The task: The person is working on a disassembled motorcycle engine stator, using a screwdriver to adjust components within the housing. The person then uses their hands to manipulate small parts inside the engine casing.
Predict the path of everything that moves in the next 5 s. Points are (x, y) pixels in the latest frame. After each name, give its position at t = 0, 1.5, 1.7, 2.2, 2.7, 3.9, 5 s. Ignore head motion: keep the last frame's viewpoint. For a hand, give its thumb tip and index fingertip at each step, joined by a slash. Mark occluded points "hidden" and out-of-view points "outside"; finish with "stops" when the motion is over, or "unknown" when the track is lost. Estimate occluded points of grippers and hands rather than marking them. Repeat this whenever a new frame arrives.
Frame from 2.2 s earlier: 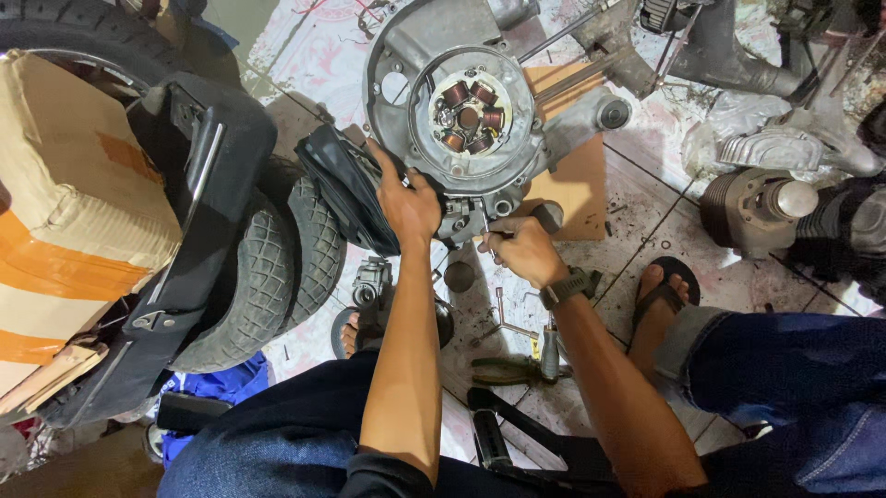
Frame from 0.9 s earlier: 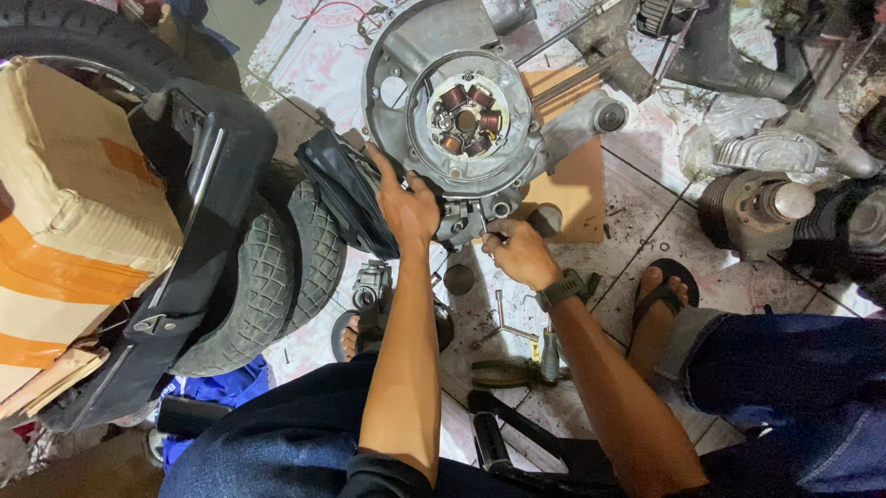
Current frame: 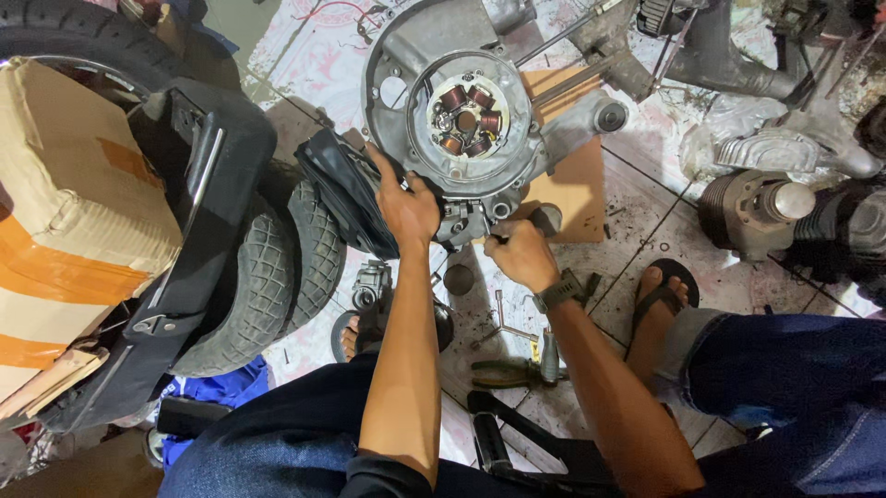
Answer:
right hand: (489, 240)/(490, 233) (485, 239)/(484, 233) (491, 232)/(490, 225) (470, 216)/(478, 220) (492, 234)/(490, 227) (487, 244)/(484, 238) (485, 240)/(481, 234)

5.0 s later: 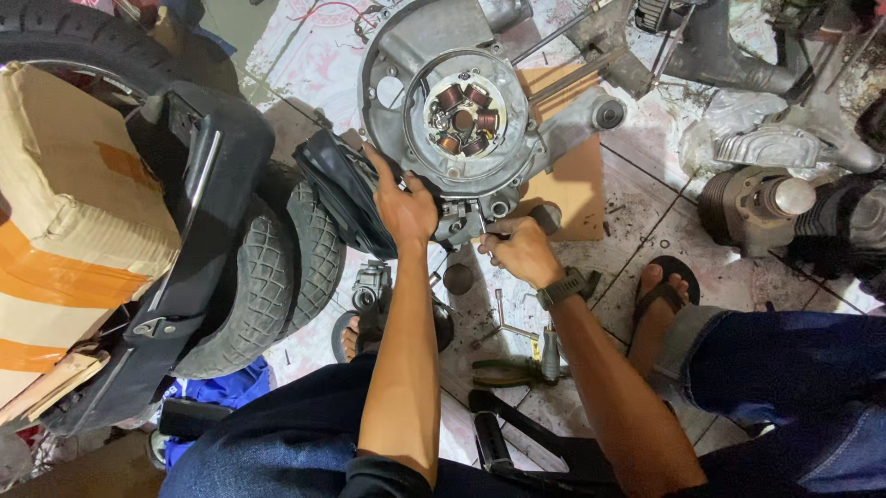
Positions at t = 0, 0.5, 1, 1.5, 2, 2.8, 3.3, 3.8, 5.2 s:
small silver wrench: (483, 227) (471, 239) (481, 227) (478, 229) (483, 227) (474, 230) (484, 225) (489, 226) (470, 250)
right hand: (483, 240)/(479, 234) (462, 220)/(474, 226) (484, 241)/(481, 236) (470, 238)/(471, 233) (485, 245)/(483, 235) (466, 246)/(473, 242) (483, 237)/(483, 229) (490, 237)/(487, 229) (454, 242)/(460, 240)

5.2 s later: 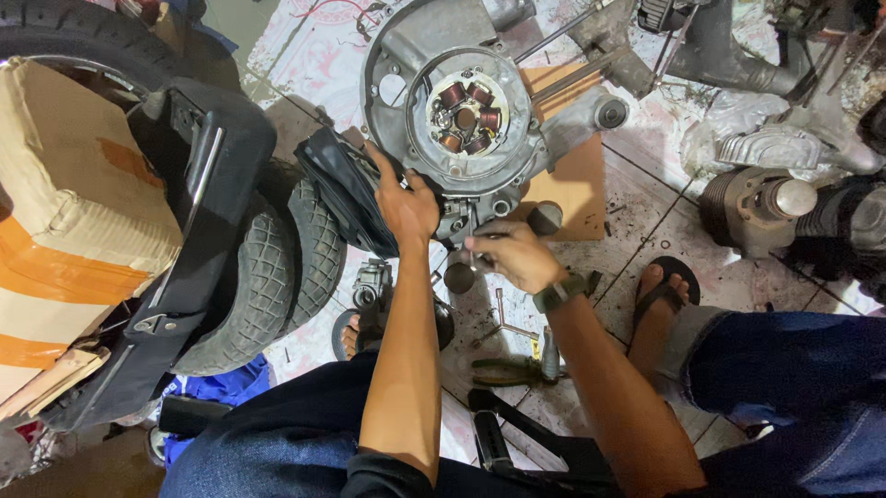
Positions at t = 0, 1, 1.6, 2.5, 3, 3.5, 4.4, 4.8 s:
small silver wrench: (472, 249) (483, 224) (478, 230) (488, 225) (486, 225) (471, 232) (484, 224) (473, 226)
right hand: (456, 240)/(462, 239) (480, 230)/(486, 222) (473, 245)/(477, 238) (486, 231)/(492, 222) (485, 232)/(493, 223) (465, 215)/(472, 222) (483, 229)/(491, 221) (469, 208)/(474, 214)

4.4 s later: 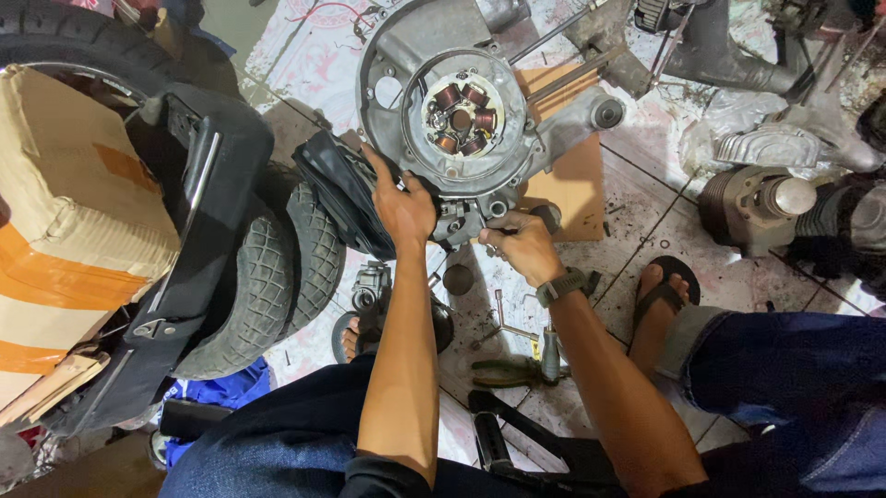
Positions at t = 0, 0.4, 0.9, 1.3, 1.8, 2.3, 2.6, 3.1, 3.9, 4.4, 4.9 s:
right hand: (480, 230)/(488, 222) (465, 210)/(471, 216) (480, 235)/(487, 229) (462, 227)/(469, 229) (476, 239)/(484, 232) (466, 216)/(467, 222) (470, 241)/(477, 238) (484, 232)/(489, 224) (479, 240)/(485, 233) (473, 233)/(479, 226) (468, 242)/(474, 238)

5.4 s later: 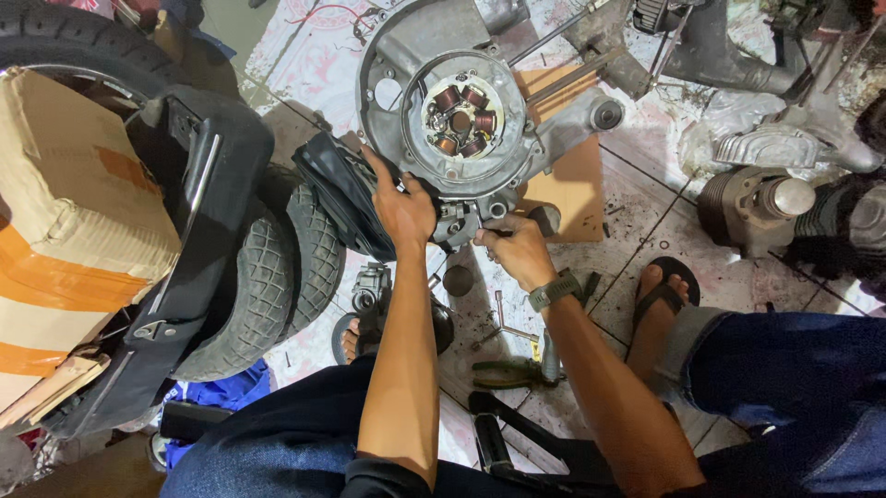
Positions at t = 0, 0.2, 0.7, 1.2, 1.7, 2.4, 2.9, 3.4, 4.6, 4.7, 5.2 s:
right hand: (477, 232)/(486, 225) (461, 223)/(467, 225) (476, 236)/(483, 230) (465, 218)/(468, 219) (477, 237)/(485, 228) (458, 242)/(468, 240) (476, 230)/(485, 221) (464, 217)/(474, 221) (472, 227)/(475, 223) (475, 228)/(474, 227) (472, 218)/(462, 239)

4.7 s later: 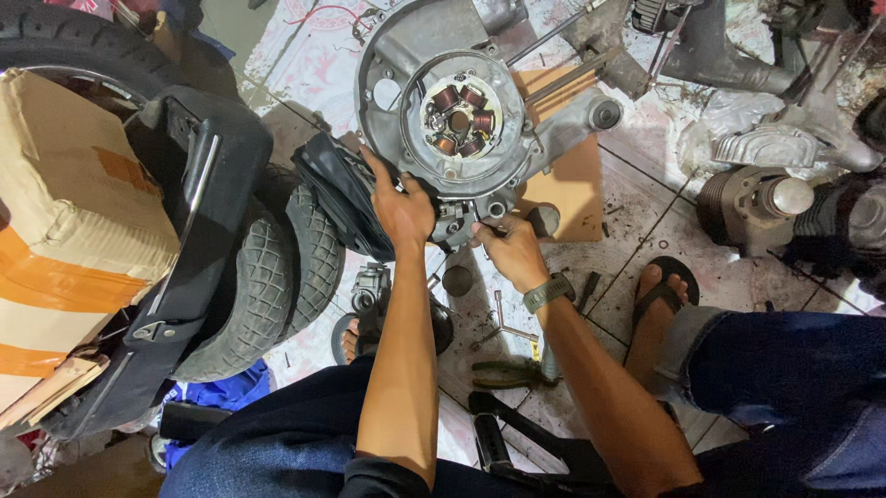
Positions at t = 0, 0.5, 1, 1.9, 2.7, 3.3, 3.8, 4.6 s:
small silver wrench: (479, 225) (484, 228) (466, 221) (471, 227) (571, 234) (583, 238) (583, 238) hidden
right hand: (474, 228)/(474, 227) (472, 218)/(462, 239) (469, 216)/(457, 235) (469, 226)/(458, 245) (573, 243)/(573, 245) (602, 228)/(606, 226) (613, 206)/(621, 203) (503, 173)/(516, 165)

